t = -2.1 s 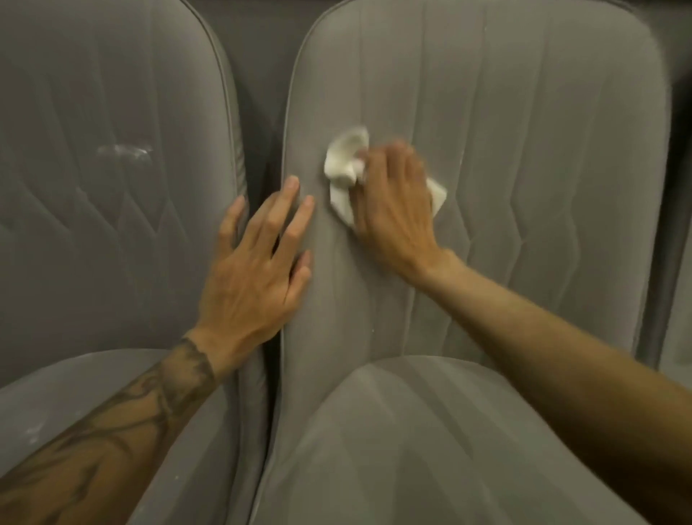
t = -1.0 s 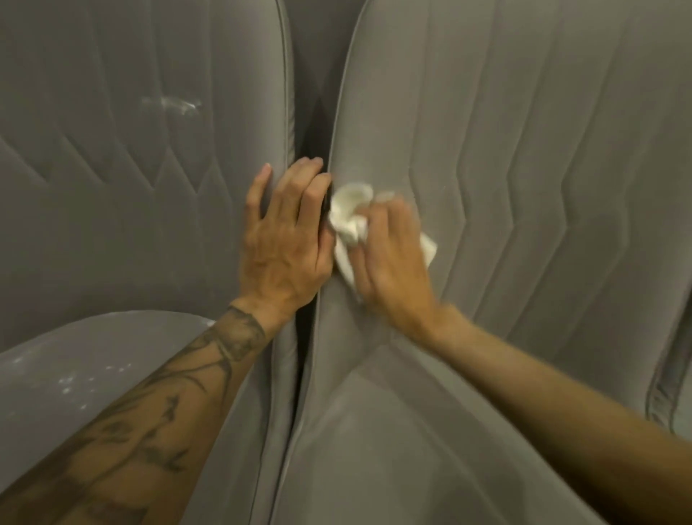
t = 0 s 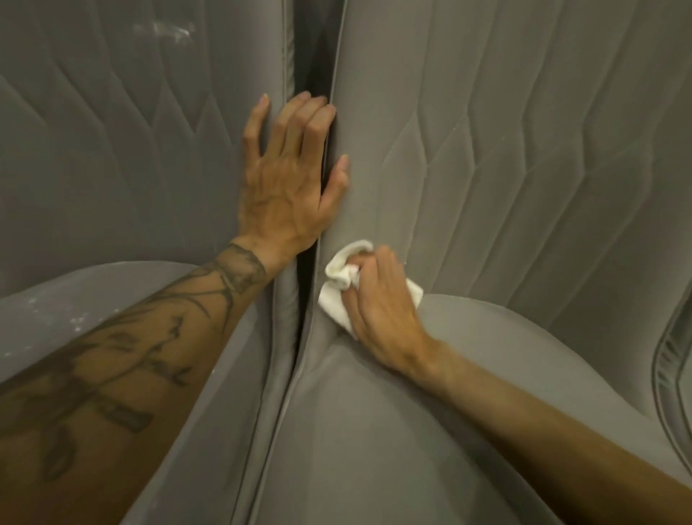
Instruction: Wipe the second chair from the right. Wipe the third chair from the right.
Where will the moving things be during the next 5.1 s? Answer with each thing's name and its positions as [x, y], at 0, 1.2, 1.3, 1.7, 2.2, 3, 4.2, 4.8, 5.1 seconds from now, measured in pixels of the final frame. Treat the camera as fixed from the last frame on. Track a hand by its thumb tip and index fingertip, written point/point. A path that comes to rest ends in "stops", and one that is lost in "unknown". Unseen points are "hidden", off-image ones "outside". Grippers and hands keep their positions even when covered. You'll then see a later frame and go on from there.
white cloth: [362, 289] [210, 385] [188, 399] [207, 358] [145, 325] [159, 307] [63, 306] [37, 309] outside
left hand: [338, 153]/[322, 105] [23, 365]/[56, 344] outside/[6, 366] outside outside outside outside outside outside
right hand: [353, 278]/[356, 275] [192, 366]/[214, 365] [164, 383]/[195, 380] [194, 346]/[218, 346] [132, 310]/[153, 312] [143, 291]/[174, 294] [39, 294]/[71, 296] [15, 297]/[45, 296] outside

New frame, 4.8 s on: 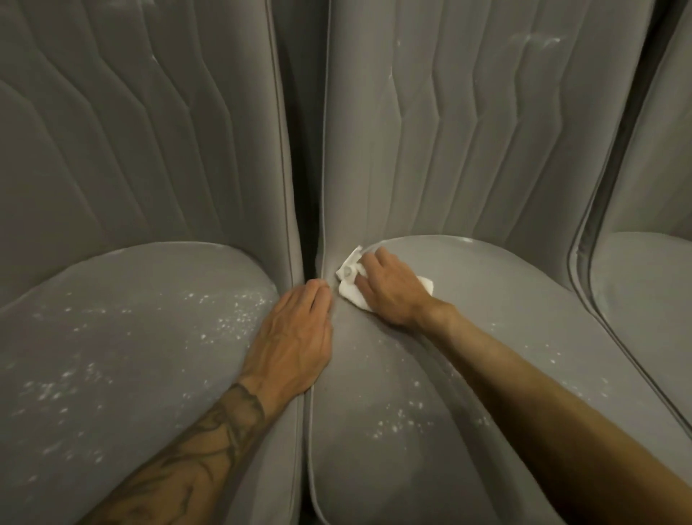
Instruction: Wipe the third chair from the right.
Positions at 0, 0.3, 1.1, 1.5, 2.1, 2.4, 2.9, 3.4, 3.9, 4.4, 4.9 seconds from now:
white cloth: [375, 281] [384, 325] [511, 315] [536, 315] [566, 351] [571, 375] [572, 396] [540, 382] [477, 349] [406, 387] [383, 367]
left hand: [325, 309]/[328, 303] [328, 310]/[329, 315] [348, 328]/[334, 311] [343, 330]/[333, 309] [342, 330]/[336, 306] [343, 330]/[336, 306] [341, 331]/[333, 306] [339, 331]/[331, 307] [338, 328]/[332, 307] [334, 326]/[332, 309] [330, 323]/[331, 309]
right hand: [360, 274]/[368, 272] [365, 318]/[373, 316] [493, 303]/[502, 305] [521, 303]/[531, 308] [547, 340]/[556, 348] [554, 366]/[561, 373] [553, 379]/[558, 384] [533, 359]/[540, 368] [461, 336]/[470, 339] [391, 378]/[402, 380] [357, 357]/[371, 356]

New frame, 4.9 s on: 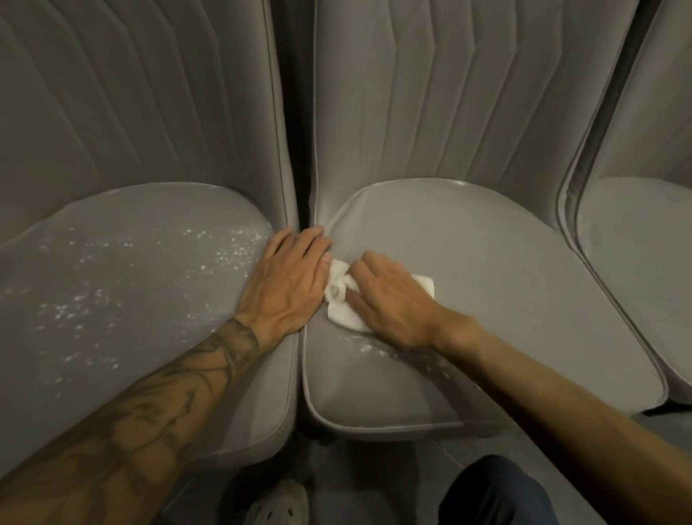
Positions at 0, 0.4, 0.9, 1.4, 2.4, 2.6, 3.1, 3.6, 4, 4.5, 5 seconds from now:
white cloth: [371, 296] [357, 310] [366, 347] [403, 369] [443, 384] [348, 396] [335, 392] [373, 417] [401, 407] [594, 376] [500, 247]
left hand: [322, 256]/[323, 246] [325, 256]/[324, 247] [325, 268]/[321, 257] [328, 282]/[323, 262] [320, 281]/[320, 263] [320, 280]/[322, 262] [311, 285]/[317, 262] [312, 285]/[318, 262] [314, 286]/[319, 262] [310, 286]/[315, 262] [325, 276]/[322, 270]
right hand: [347, 286]/[360, 286] [333, 302]/[343, 298] [343, 337]/[354, 336] [385, 360]/[392, 364] [433, 371]/[435, 377] [334, 392]/[338, 396] [311, 381]/[321, 384] [347, 423]/[361, 419] [375, 393]/[392, 399] [579, 350]/[597, 367] [493, 227]/[508, 231]

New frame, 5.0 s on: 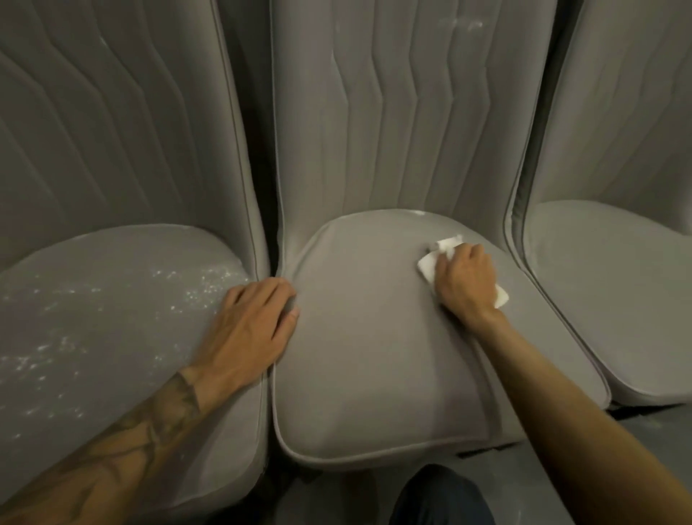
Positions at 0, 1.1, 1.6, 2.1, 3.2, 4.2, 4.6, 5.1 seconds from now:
white cloth: [456, 272] [416, 226] [396, 224] [394, 223] [347, 233] [320, 262] [312, 285] [302, 282]
left hand: [292, 310]/[290, 304] [304, 276]/[298, 282] [305, 279]/[299, 281] [304, 281]/[298, 282] [303, 278]/[296, 280] [291, 278]/[288, 279] [249, 274]/[258, 271] [248, 282]/[252, 280]
right hand: [448, 255]/[462, 257] [405, 217]/[414, 213] [380, 219]/[388, 211] [383, 215]/[389, 209] [335, 226]/[338, 217] [311, 264]/[309, 262] [305, 278]/[300, 277] [284, 280]/[289, 274]

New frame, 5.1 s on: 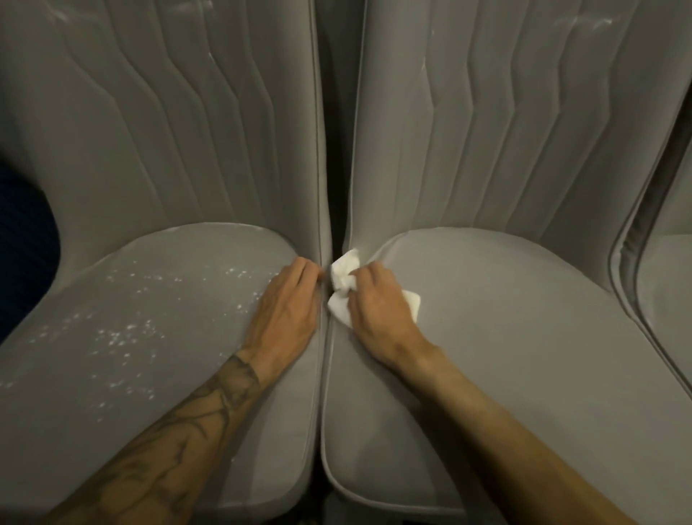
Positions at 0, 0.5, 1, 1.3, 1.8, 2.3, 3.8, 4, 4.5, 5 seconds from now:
white cloth: [367, 294] [344, 324] [370, 286] [372, 281] [427, 208] [532, 20] outside [587, 15] outside outside
left hand: [313, 288]/[318, 286] [311, 292]/[317, 285] [309, 285]/[316, 279] [319, 280]/[321, 282] [374, 184]/[372, 162] [413, 45]/outside [407, 57]/outside stops
right hand: [349, 291]/[354, 284] [325, 325]/[331, 322] [357, 273]/[360, 269] [361, 275]/[366, 277] [428, 199]/[424, 206] [511, 14]/[527, 2] outside [569, 3]/outside outside outside

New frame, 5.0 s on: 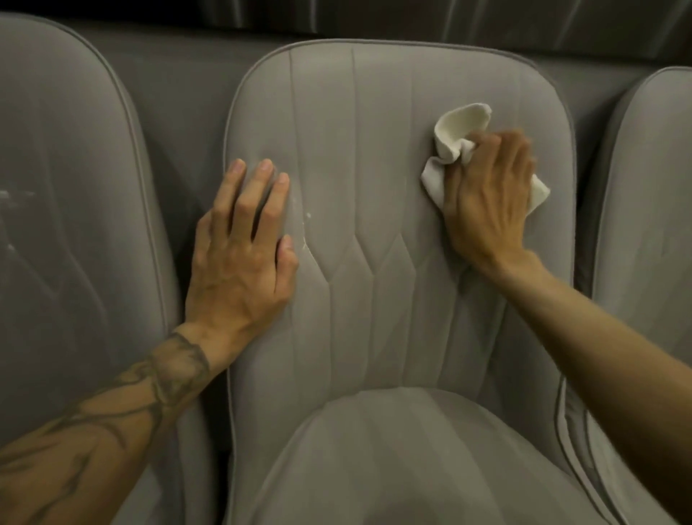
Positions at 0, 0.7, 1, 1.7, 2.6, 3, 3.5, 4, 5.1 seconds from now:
white cloth: [476, 168] [430, 303] [429, 301] [441, 187] [346, 183] [329, 184] [303, 198] [310, 121] [298, 327]
left hand: [281, 238]/[274, 175] [281, 237]/[275, 174] [279, 237]/[271, 174] [279, 236]/[272, 173] [279, 236]/[271, 171] [278, 237]/[258, 167] [253, 238]/[244, 171] [187, 206]/[184, 157] [183, 206]/[187, 169]
right hand: [462, 154]/[477, 152] [412, 298]/[416, 281] [414, 300]/[422, 286] [438, 170]/[449, 169] [330, 175]/[342, 169] [308, 183]/[319, 175] [278, 193]/[291, 192] [284, 119]/[300, 113] [279, 326]/[285, 314]

